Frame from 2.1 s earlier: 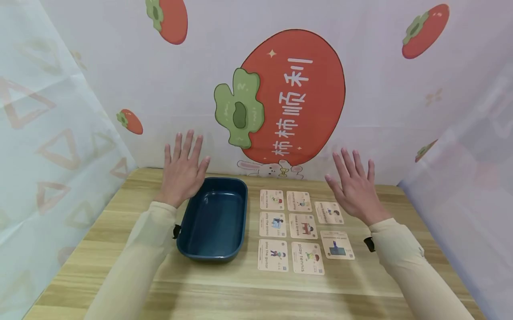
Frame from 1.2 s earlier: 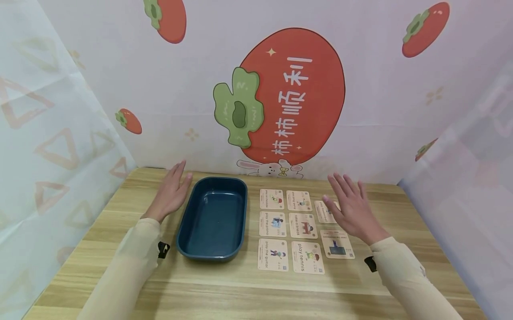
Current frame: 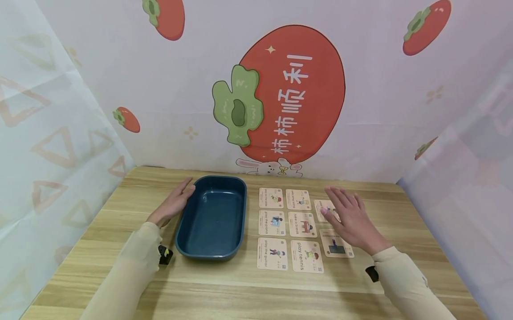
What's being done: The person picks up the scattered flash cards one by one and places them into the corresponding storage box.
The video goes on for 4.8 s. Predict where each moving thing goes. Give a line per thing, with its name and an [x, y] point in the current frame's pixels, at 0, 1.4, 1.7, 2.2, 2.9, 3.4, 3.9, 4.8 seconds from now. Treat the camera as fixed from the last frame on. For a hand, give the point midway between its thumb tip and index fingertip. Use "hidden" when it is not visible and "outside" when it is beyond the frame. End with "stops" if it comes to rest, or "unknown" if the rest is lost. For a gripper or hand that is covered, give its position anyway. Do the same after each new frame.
right hand: [325, 201] [335, 221] [336, 233] [341, 243] [341, 245] [344, 243] [351, 237] [353, 233]

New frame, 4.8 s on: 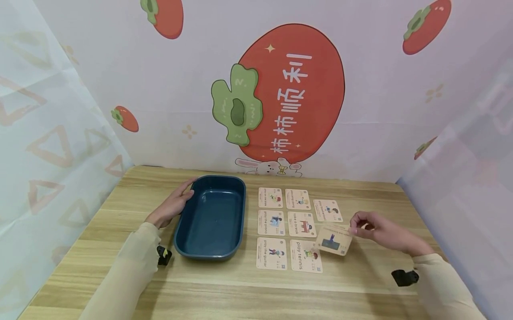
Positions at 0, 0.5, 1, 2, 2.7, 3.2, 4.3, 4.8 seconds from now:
flash card with gray-blue picture: [334, 239] [315, 216] [294, 210] [246, 197] [231, 202] [227, 206] [218, 221] [218, 221]
right hand: [353, 233] [334, 215] [312, 209] [263, 197] [244, 196] [239, 200] [250, 206] [267, 208]

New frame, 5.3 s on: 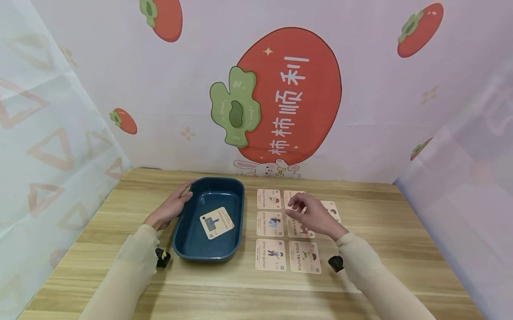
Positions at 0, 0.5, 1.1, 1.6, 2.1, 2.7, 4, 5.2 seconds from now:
right hand: [288, 211] [313, 212] [327, 213] [331, 215] [331, 213] [331, 214] [340, 212] [344, 206]

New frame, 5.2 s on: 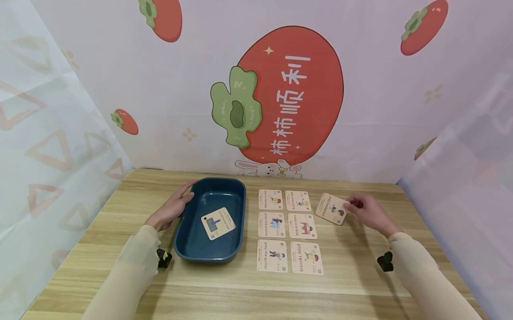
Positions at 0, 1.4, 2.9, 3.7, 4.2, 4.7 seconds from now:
play basketball flash card: [332, 209] [302, 199] [244, 199] [230, 206] [231, 207] [221, 231]
right hand: [346, 206] [316, 199] [257, 197] [243, 204] [241, 207] [242, 208]

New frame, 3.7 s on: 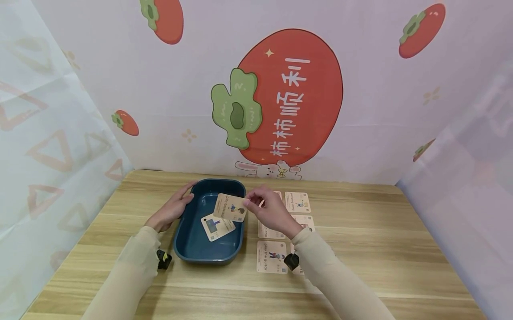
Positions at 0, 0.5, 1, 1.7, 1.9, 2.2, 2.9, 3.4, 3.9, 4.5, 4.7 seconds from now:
play basketball flash card: [230, 207] [231, 208] [221, 232] stops
play tennis flash card: [296, 268] [296, 268] [296, 268] [296, 268] [296, 268] [296, 268] [296, 268] [296, 268] [296, 268] [311, 258] [310, 259]
right hand: [243, 205] [241, 207] [242, 209] [258, 212] [265, 214] [276, 219] [297, 233] [308, 250] [310, 262] stops

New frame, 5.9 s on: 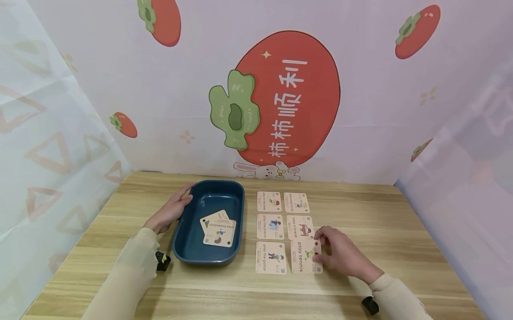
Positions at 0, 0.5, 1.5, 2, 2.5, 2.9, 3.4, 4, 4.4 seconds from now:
play tennis flash card: [306, 256] [306, 254] [301, 237] [290, 221] [277, 213] [266, 211] [247, 209] [233, 208] [231, 209]
right hand: [316, 251] [319, 247] [316, 233] [308, 220] [294, 214] [280, 211] [262, 208] [248, 207] [247, 208]

